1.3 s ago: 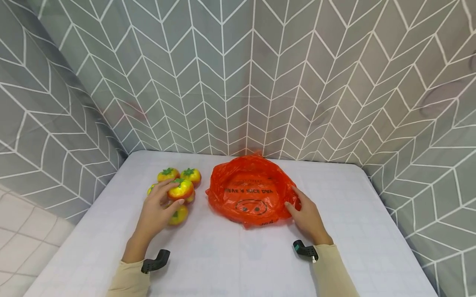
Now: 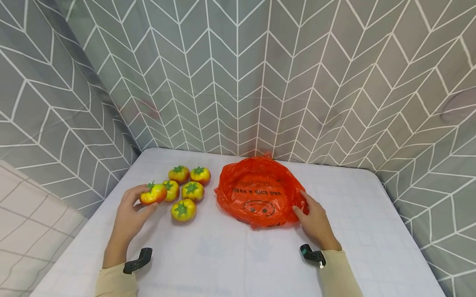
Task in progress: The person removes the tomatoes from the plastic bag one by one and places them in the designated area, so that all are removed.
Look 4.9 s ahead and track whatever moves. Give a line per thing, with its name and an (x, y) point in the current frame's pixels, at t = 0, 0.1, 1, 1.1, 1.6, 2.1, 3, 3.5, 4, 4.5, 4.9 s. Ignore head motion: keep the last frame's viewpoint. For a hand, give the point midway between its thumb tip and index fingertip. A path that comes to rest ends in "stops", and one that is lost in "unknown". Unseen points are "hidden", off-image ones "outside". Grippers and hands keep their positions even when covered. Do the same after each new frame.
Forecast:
yellow-red tomato with green stem: (153, 195) (153, 196) (149, 204) (149, 204) (151, 206) (153, 208) (156, 209) stops
left hand: (150, 198) (149, 199) (146, 206) (146, 207) (148, 210) (149, 211) (152, 209) stops

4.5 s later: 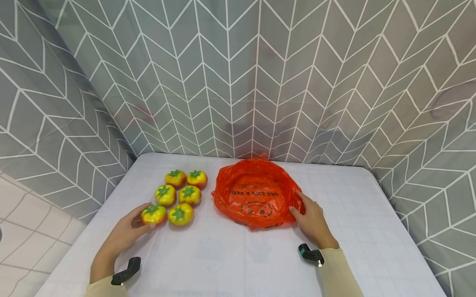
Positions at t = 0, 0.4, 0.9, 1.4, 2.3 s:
left hand: (150, 217) (151, 216) (151, 215) (152, 215) (143, 207)

